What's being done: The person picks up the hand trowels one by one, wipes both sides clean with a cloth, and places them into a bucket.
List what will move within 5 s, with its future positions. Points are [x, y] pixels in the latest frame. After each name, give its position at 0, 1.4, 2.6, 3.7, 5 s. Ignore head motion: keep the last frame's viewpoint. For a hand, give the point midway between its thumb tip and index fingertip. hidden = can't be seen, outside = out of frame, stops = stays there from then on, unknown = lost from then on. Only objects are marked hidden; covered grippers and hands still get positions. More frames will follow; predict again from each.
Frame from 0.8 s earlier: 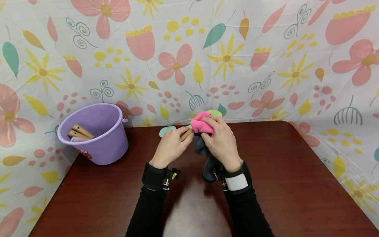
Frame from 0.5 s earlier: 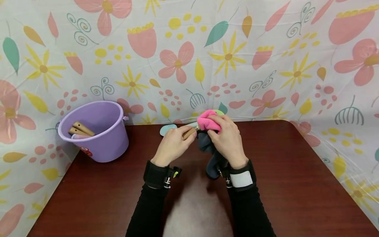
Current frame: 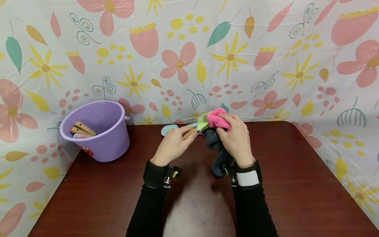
green trowel with wooden handle: [199, 128] [199, 126] [208, 130] [210, 132] [202, 124]
pink and dark gray cloth: [216, 134] [216, 132] [227, 138] [234, 131] [225, 132]
left hand: [203, 133] [202, 130] [210, 139] [211, 140] [206, 131]
right hand: [225, 121] [226, 118] [247, 108] [255, 104] [243, 109]

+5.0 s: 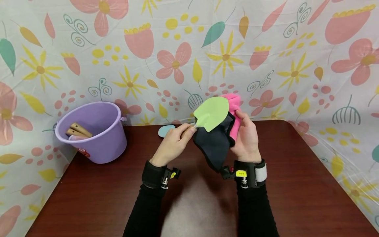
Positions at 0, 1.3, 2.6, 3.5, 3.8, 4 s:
green trowel with wooden handle: [198, 124] [202, 131] [203, 127] [203, 133] [202, 135] hidden
pink and dark gray cloth: [220, 132] [232, 128] [217, 138] [234, 128] [235, 129] hidden
left hand: [202, 131] [202, 139] [204, 137] [202, 143] [203, 143] unknown
right hand: [238, 108] [249, 104] [232, 110] [248, 107] [249, 104] unknown

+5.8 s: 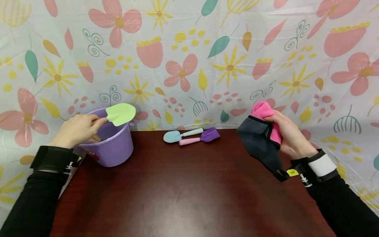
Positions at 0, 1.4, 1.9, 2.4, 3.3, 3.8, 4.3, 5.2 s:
pink and dark gray cloth: hidden [248, 160] [248, 161] [255, 164] [251, 164] [250, 163] [248, 164] [233, 138]
purple trowel with pink handle: [202, 138] [202, 138] [202, 138] [202, 138] [202, 138] [202, 138] [201, 137] [196, 131]

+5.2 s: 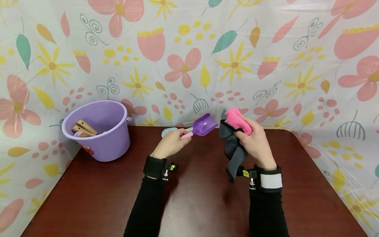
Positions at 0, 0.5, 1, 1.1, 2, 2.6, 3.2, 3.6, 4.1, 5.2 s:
pink and dark gray cloth: [235, 139] [214, 138] [208, 139] [209, 139] [216, 138] [223, 138] [216, 137] [208, 138] [215, 138] [208, 140]
purple trowel with pink handle: [196, 130] [196, 126] [197, 125] [197, 125] [202, 126] [203, 127] [201, 126] [197, 128] [202, 126] [198, 125]
left hand: [195, 138] [197, 132] [200, 129] [201, 130] [202, 132] [202, 133] [202, 132] [202, 131] [203, 132] [202, 129]
right hand: [241, 123] [222, 124] [213, 126] [215, 126] [226, 124] [232, 123] [224, 124] [214, 127] [225, 124] [216, 129]

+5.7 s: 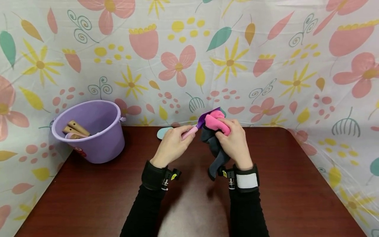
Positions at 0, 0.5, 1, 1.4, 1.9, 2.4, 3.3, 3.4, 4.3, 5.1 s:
pink and dark gray cloth: [214, 139] [222, 136] [205, 138] [206, 139] [217, 137] [221, 137] [207, 139] [208, 139] [221, 137] [220, 136]
purple trowel with pink handle: [200, 124] [202, 127] [194, 132] [194, 129] [199, 127] [204, 134] [195, 134] [197, 134] [203, 130] [198, 125]
left hand: [200, 131] [203, 132] [201, 135] [200, 133] [202, 133] [205, 138] [203, 138] [202, 139] [205, 135] [199, 130]
right hand: [224, 126] [232, 123] [215, 126] [215, 127] [227, 125] [232, 123] [216, 128] [218, 127] [231, 123] [231, 122]

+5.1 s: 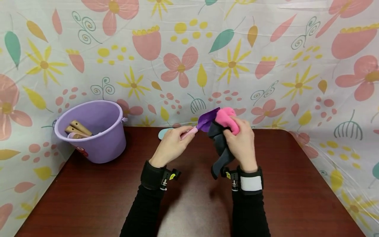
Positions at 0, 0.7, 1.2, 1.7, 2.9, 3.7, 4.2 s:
pink and dark gray cloth: [221, 138] [231, 139] [226, 141] [238, 138] [226, 141] [241, 131] [220, 137]
purple trowel with pink handle: [200, 126] [210, 127] [218, 135] [212, 136] [213, 131] [203, 132] [203, 122]
left hand: [201, 131] [210, 135] [216, 141] [210, 142] [211, 139] [201, 139] [202, 130]
right hand: [233, 123] [244, 118] [249, 122] [254, 114] [243, 117] [258, 114] [235, 116]

